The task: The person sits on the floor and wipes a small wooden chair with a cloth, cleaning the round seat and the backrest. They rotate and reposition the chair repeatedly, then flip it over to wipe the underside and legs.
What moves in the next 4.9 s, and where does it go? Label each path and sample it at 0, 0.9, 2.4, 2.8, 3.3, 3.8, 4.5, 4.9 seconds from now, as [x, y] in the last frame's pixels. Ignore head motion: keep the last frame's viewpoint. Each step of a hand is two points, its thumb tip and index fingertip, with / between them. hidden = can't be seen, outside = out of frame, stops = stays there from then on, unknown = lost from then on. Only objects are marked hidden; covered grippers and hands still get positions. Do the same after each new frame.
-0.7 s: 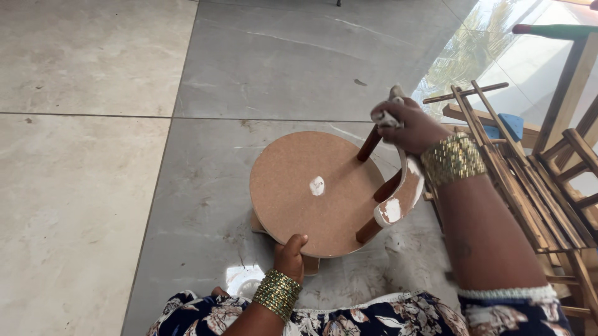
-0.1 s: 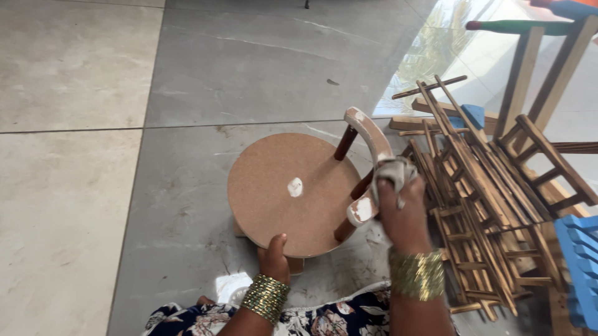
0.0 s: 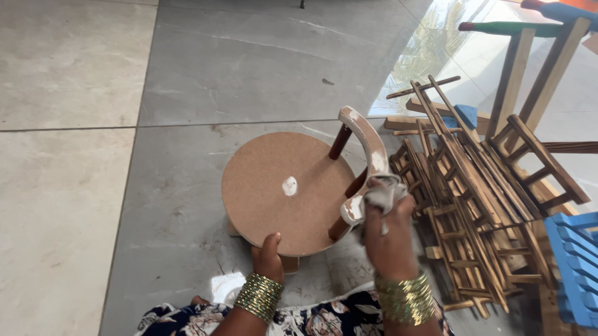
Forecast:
grey-white cloth: [385, 194] [341, 244] [353, 247] hidden hidden hidden hidden hidden
left hand: [275, 235]/[275, 227] [276, 235]/[280, 231] [280, 225]/[272, 212] [257, 220]/[255, 210] [277, 204]/[274, 193] [282, 214]/[276, 203] [272, 217]/[264, 208] [285, 220]/[278, 208]
right hand: [372, 206]/[375, 187] [338, 269]/[326, 240] [355, 253]/[370, 219] [317, 224]/[323, 197] [300, 234]/[297, 206] [294, 237]/[290, 208] [314, 242]/[322, 215] [363, 200]/[361, 187]

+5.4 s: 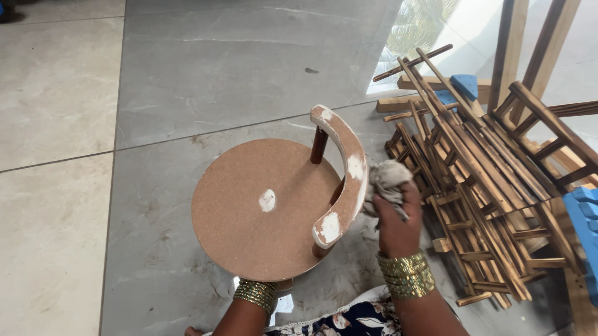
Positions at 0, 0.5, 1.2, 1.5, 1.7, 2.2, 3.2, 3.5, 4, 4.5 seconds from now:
small wooden chair with round seat: [273, 205] [274, 203] [273, 205] [272, 203] [271, 205] [268, 196] [249, 197] stops
grey-white cloth: [388, 183] [341, 157] [354, 264] [350, 263] [358, 251] [367, 224] [375, 217] [371, 218] [332, 174] [359, 214]
left hand: [278, 227]/[271, 212] [278, 224]/[268, 208] [277, 223]/[263, 205] [283, 226]/[268, 209] [276, 229]/[260, 212] [299, 230]/[275, 199] [272, 212]/[299, 212] [269, 211]/[298, 211] [275, 211]/[300, 212] [282, 215]/[301, 216]
right hand: [379, 200]/[386, 181] [351, 151]/[344, 143] [370, 237]/[358, 230] [362, 229]/[350, 224] [373, 222]/[360, 219] [377, 219]/[368, 213] [383, 222]/[387, 202] [378, 224]/[380, 206] [343, 197]/[337, 174] [376, 233]/[359, 223]

